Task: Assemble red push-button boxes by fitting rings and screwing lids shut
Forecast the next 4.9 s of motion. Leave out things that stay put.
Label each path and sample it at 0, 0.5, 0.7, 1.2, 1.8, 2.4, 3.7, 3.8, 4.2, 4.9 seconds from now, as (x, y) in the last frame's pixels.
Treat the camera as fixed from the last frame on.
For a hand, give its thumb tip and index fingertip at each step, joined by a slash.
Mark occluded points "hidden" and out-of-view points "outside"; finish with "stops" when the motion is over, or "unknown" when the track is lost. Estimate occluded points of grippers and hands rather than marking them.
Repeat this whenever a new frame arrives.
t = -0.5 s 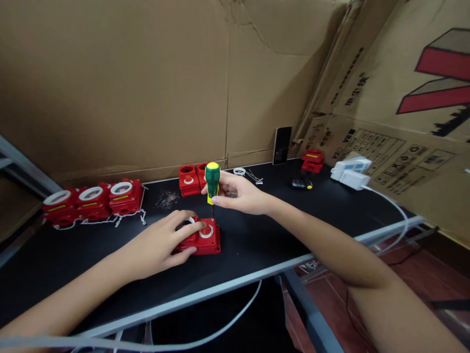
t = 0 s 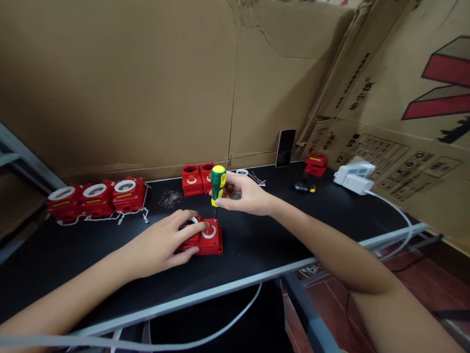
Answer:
right hand: (210, 210)/(218, 197) (215, 208)/(211, 197) (216, 205)/(212, 200) (208, 211)/(219, 196) (213, 205)/(216, 198) (210, 210)/(207, 190) (212, 207)/(211, 194) (211, 211)/(212, 191) (204, 215)/(211, 190) (210, 211)/(216, 197)

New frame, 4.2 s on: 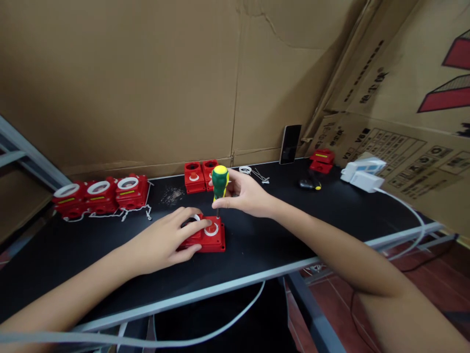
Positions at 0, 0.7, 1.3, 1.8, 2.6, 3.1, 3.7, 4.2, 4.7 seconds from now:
right hand: (207, 212)/(214, 187) (212, 209)/(219, 194) (216, 203)/(210, 189) (212, 206)/(213, 187) (210, 205)/(207, 186) (212, 203)/(212, 190) (215, 197)/(208, 194) (204, 206)/(210, 191) (206, 204)/(207, 189)

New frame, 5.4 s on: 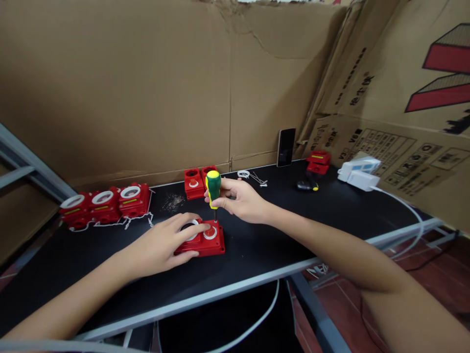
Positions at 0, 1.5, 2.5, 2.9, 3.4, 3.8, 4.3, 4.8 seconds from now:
green and yellow screwdriver: (214, 193) (274, 141) (259, 192) (248, 170) (250, 170) (252, 171) (265, 165) (248, 175)
white plastic ring: (243, 174) (243, 174) (243, 174) (243, 174) (250, 178) (251, 178) (265, 177) hidden
right hand: (204, 206)/(207, 202) (250, 142)/(264, 156) (259, 203)/(264, 198) (254, 173)/(241, 167) (253, 175)/(245, 170) (247, 177)/(247, 172) (263, 171)/(265, 168) (246, 182)/(246, 178)

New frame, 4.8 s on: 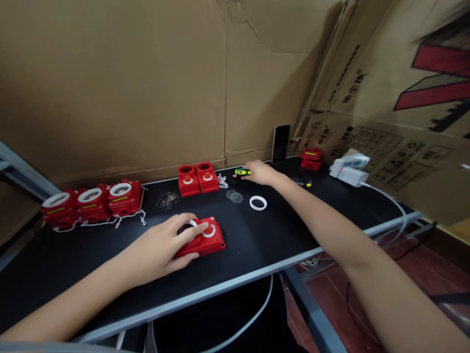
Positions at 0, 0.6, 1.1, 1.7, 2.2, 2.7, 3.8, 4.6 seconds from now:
green and yellow screwdriver: (243, 172) (244, 174) (238, 176) (220, 210) (221, 196) (226, 180) (214, 186) (206, 192)
red push-button box with white rings: (201, 238) (201, 238) (191, 224) stops
left hand: (192, 248)/(205, 228) (191, 250)/(203, 230) (189, 234)/(196, 213) stops
right hand: (241, 178)/(240, 174) (247, 181)/(242, 175) (221, 182)/(221, 180) (212, 221)/(213, 217) (210, 204)/(211, 204) (216, 182)/(214, 191) (206, 206)/(202, 199) (203, 211)/(198, 201)

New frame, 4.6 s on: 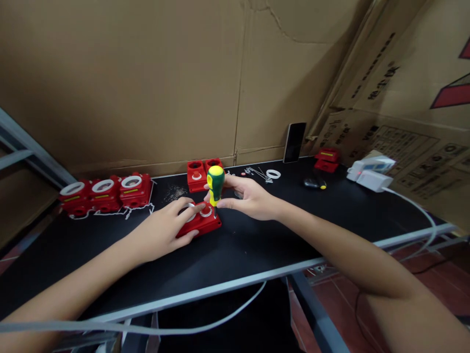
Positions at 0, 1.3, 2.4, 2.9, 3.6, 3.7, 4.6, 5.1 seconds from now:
green and yellow screwdriver: (215, 188) (207, 191) (223, 191) (222, 195) (222, 193) (222, 192) (224, 193) (230, 191)
red push-button box with white rings: (198, 219) (202, 225) stops
small metal screw: (215, 217) (219, 224) (219, 224) (219, 224) (219, 224) (219, 224) (219, 225) (224, 227)
left hand: (195, 229)/(203, 208) (195, 235)/(204, 217) (196, 235)/(208, 215) (196, 235)/(206, 217) (195, 235)/(208, 213) (196, 235)/(208, 213) (196, 235)/(207, 215) (198, 238)/(198, 211)
right hand: (212, 207)/(207, 197) (209, 211)/(201, 198) (219, 211)/(207, 199) (212, 220)/(211, 205) (220, 212)/(208, 199) (220, 211)/(209, 199) (223, 213)/(210, 198) (216, 219)/(212, 199)

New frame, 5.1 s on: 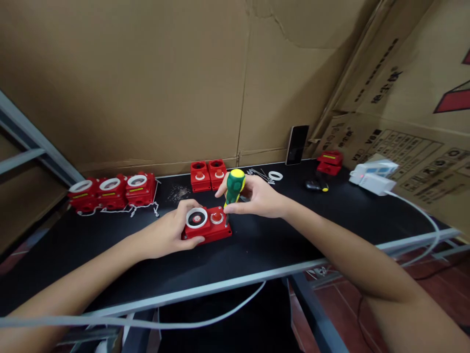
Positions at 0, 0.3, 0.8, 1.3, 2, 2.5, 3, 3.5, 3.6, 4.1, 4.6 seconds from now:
left hand: (201, 237)/(201, 210) (203, 234)/(205, 223) (204, 234)/(199, 231) (204, 235)/(202, 232) (203, 235)/(198, 230) (201, 233)/(204, 224) stops
right hand: (219, 218)/(215, 199) (226, 210)/(221, 199) (226, 215)/(221, 201) (223, 215)/(221, 196) (220, 223)/(224, 198) (228, 218)/(221, 211) (226, 207)/(217, 195) (224, 222)/(225, 198) (223, 226)/(227, 197) (229, 206)/(219, 200) (219, 221)/(226, 199)

